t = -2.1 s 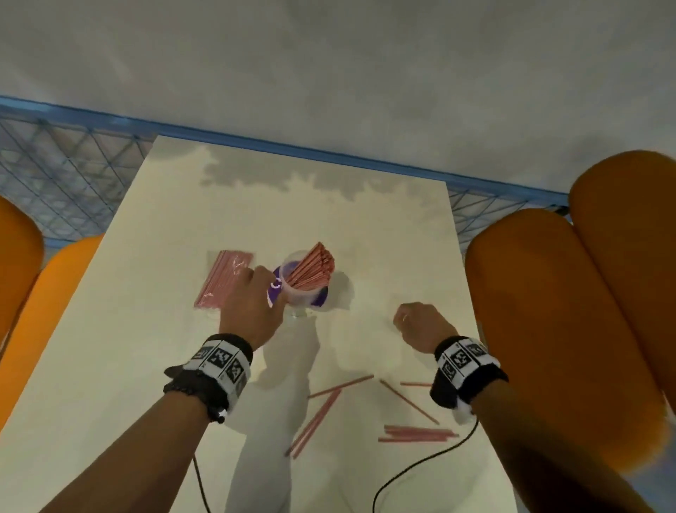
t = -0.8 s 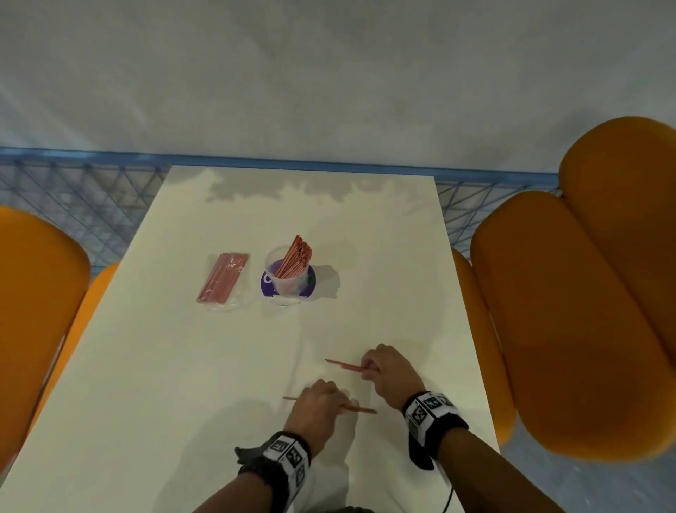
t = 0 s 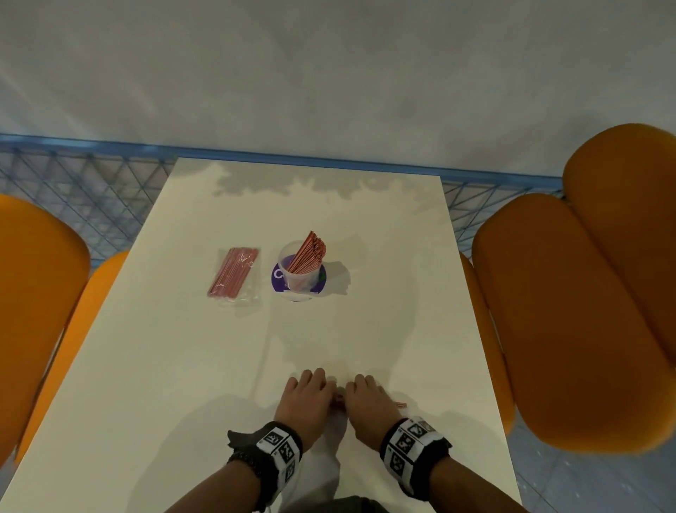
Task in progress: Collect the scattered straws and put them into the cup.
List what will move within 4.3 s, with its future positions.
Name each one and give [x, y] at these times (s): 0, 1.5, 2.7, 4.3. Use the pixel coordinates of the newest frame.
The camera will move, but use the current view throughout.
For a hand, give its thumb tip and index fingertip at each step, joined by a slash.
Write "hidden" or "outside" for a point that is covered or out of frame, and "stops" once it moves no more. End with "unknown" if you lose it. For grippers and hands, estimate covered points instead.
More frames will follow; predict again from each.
bunch of loose red straws: [341, 400] [346, 388] [293, 251] hidden
left hand: [314, 437]/[326, 409] [325, 385]/[327, 366] [253, 290]/[304, 306] [311, 282]/[288, 235]
right hand: [358, 406]/[351, 391] [355, 409]/[359, 395] [256, 240]/[286, 290] [290, 228]/[301, 228]

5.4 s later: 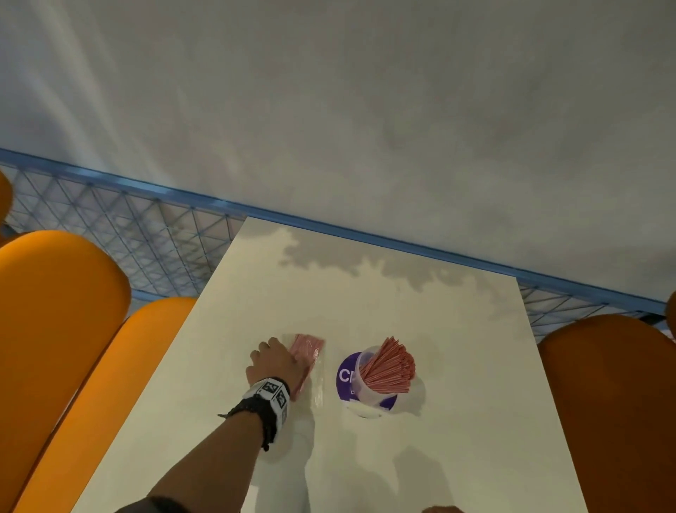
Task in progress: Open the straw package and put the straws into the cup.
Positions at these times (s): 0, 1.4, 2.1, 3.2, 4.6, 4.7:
clear plastic straw bag: hidden outside outside [518, 421] [637, 484] [644, 491]
bundle of packaged red straws: hidden outside [332, 467] [519, 419] [482, 480] [482, 490]

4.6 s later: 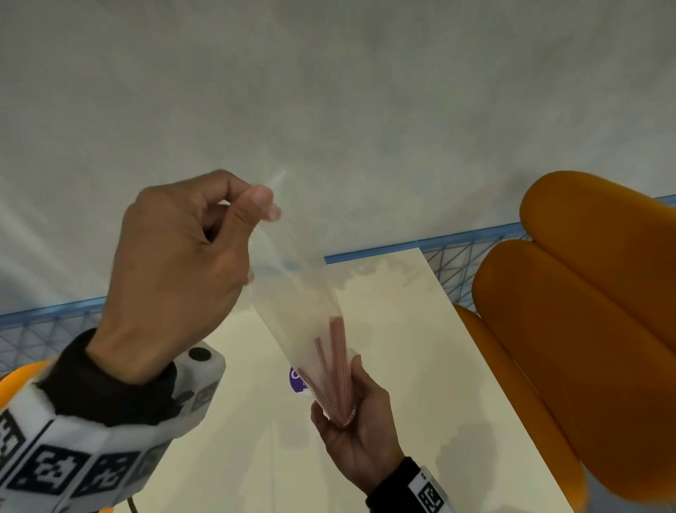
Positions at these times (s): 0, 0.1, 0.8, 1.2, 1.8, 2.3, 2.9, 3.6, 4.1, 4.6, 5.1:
clear plastic straw bag: [302, 307] [300, 307] [264, 287] [265, 391] [332, 502] [332, 502] hidden hidden hidden hidden hidden
bundle of packaged red straws: [334, 372] [334, 378] [334, 376] [414, 421] [417, 440] [343, 457] [304, 344] hidden hidden hidden hidden
left hand: [267, 183]/[282, 213] [265, 178]/[280, 209] [206, 143]/[223, 188] [172, 337]/[186, 349] outside/[242, 496] [357, 464]/[343, 485] [312, 373]/[292, 359] [329, 368]/[303, 339] [318, 365]/[304, 347] [330, 373]/[291, 331] [274, 413]/[265, 420]
right hand: [351, 353]/[321, 351] [350, 356]/[320, 359] [347, 355]/[332, 389] [422, 403]/[413, 444] [418, 416]/[444, 459] [308, 408]/[324, 435] [299, 309]/[313, 318] [299, 329]/[306, 340] [304, 338]/[302, 348] [305, 334]/[307, 341] [327, 358]/[328, 364]

